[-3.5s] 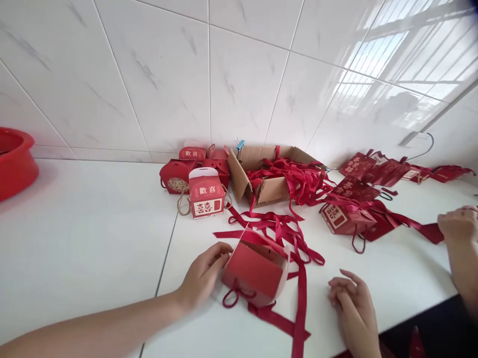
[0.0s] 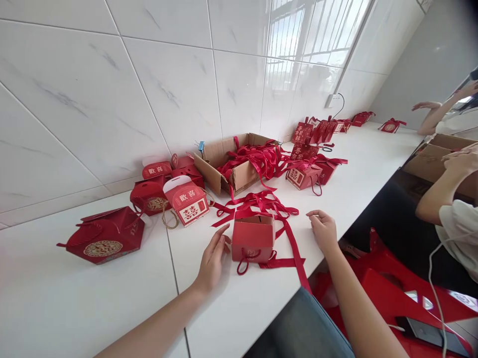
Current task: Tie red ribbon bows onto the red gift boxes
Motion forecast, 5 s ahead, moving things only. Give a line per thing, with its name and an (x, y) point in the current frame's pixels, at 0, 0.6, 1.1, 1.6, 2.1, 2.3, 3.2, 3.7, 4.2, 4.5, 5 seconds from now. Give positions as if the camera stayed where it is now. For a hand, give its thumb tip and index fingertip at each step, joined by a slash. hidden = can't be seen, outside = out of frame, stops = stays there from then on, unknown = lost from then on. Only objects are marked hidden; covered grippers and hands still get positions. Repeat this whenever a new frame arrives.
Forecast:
red gift box with cord handles: (253, 239) (253, 239) (253, 239) (255, 240) (253, 240) (253, 239) (264, 243) (269, 241) (267, 239) (263, 238) (264, 236)
red satin ribbon: (246, 212) (246, 212) (242, 202) (238, 216) (241, 223) (242, 222) (254, 221) (260, 223) (259, 220) stops
left hand: (224, 237)/(229, 228) (223, 230)/(233, 238) (238, 191)/(227, 214) (224, 181)/(226, 206) (206, 174)/(224, 194) (202, 177)/(221, 193) (229, 160)/(210, 151) (241, 151)/(244, 164) (227, 147)/(211, 161) (217, 145)/(213, 156) (213, 141)/(203, 154)

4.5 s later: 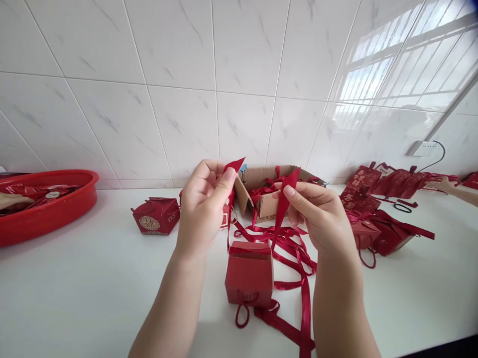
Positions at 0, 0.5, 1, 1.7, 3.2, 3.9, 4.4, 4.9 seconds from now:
red gift box with cord handles: (249, 274) (252, 273) (252, 272) (260, 279) stops
red satin ribbon: (249, 250) (250, 250) (251, 248) (264, 200) (255, 219) (262, 204) (265, 200) (268, 198)
left hand: (234, 170)/(229, 177) (230, 166)/(223, 174) (239, 171)/(231, 178) (268, 189)/(256, 189) (257, 205)/(260, 202) (258, 198)/(257, 194) (261, 192)/(258, 199) (254, 191)/(251, 199)
right hand: (286, 189)/(278, 192) (286, 187)/(278, 190) (289, 186)/(281, 184) (275, 194)/(268, 193) (268, 214)/(268, 231) (270, 195)/(263, 205) (271, 193)/(266, 204) (286, 189)/(282, 203)

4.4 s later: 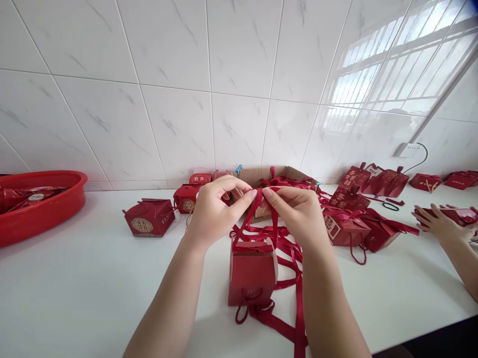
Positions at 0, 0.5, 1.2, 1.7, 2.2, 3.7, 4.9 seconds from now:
red gift box with cord handles: (252, 275) (251, 273) (250, 269) (253, 258) (255, 243) (252, 211) (257, 273)
red satin ribbon: (259, 199) (261, 197) (259, 205) (258, 199) (263, 194) (259, 186) (275, 228)
left hand: (254, 191)/(252, 198) (248, 190)/(245, 198) (230, 194)/(228, 202) (224, 187)/(224, 193) (219, 180)/(220, 184) (192, 178)/(191, 176) (251, 197)/(250, 205)
right hand: (265, 191)/(260, 202) (279, 188)/(276, 202) (290, 194)/(293, 210) (299, 195)/(311, 214) (311, 190)/(311, 201) (338, 184)/(338, 189) (321, 172)/(309, 188)

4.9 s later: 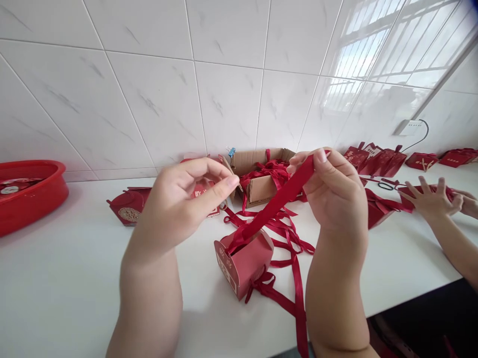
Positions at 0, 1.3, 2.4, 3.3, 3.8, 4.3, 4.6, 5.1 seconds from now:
red gift box with cord handles: (244, 263) (236, 271) (244, 264) (240, 261) (222, 259) (225, 263) (222, 261) (227, 246)
red satin ribbon: (265, 214) (237, 230) (249, 228) (245, 223) (237, 222) (239, 225) (234, 225) (236, 218)
left hand: (236, 181)/(235, 190) (227, 240)/(222, 233) (228, 238)/(205, 235) (234, 175)/(215, 201) (227, 211)/(206, 217) (233, 248)/(213, 245) (215, 239)/(209, 221) (188, 168)/(199, 191)
right hand: (317, 148)/(303, 169) (239, 284)/(255, 276) (288, 187)/(299, 202) (280, 203)/(296, 209) (279, 222)/(289, 222) (289, 216)/(298, 219) (296, 215)/(300, 219) (321, 181)/(321, 191)

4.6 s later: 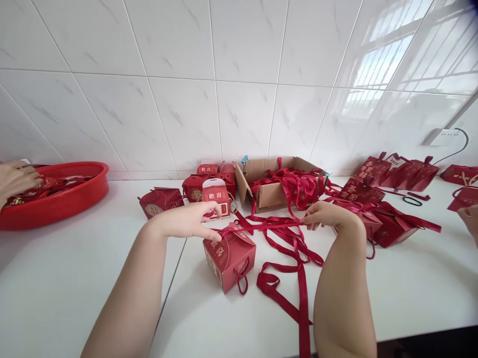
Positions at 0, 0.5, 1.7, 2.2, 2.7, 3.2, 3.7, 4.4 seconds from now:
red gift box with cord handles: (230, 258) (235, 242) (244, 251) (247, 258) (248, 259) (249, 255) (241, 253) (249, 253)
red satin ribbon: (243, 226) (245, 218) (255, 235) (250, 233) (252, 233) (249, 215) (242, 216) (241, 201)
left hand: (225, 236)/(221, 220) (206, 173)/(214, 192) (247, 226)/(249, 230) (248, 226)/(249, 224) (250, 226)/(249, 221) (233, 175)/(230, 173) (234, 172)/(234, 170) (243, 169)/(241, 168)
right hand: (304, 222)/(308, 226) (328, 189)/(329, 199) (258, 231)/(248, 224) (258, 235)/(249, 241) (254, 245)/(248, 255) (256, 237)/(255, 237) (267, 209)/(266, 210) (283, 164)/(268, 175)

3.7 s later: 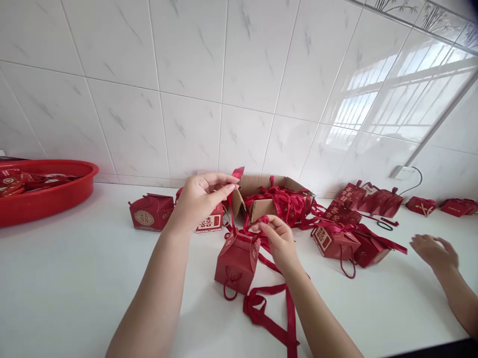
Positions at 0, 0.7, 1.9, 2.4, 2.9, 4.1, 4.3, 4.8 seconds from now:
red gift box with cord handles: (238, 263) (247, 260) (266, 266) (256, 266) (242, 261) (243, 258) (243, 258) (248, 256)
red satin ribbon: (240, 226) (242, 212) (296, 220) (275, 197) (269, 193) (253, 228) (253, 228) (265, 196)
left hand: (239, 185)/(238, 183) (247, 183)/(245, 182) (299, 225)/(293, 228) (281, 207)/(278, 208) (272, 198)/(271, 201) (253, 182)/(248, 184) (257, 185)/(253, 186) (268, 190)/(259, 190)
right hand: (263, 222)/(262, 223) (281, 182)/(267, 190) (314, 183)/(296, 182) (302, 178)/(283, 171) (285, 181)/(269, 187) (281, 184)/(280, 184) (281, 184)/(280, 186) (270, 188)/(273, 192)

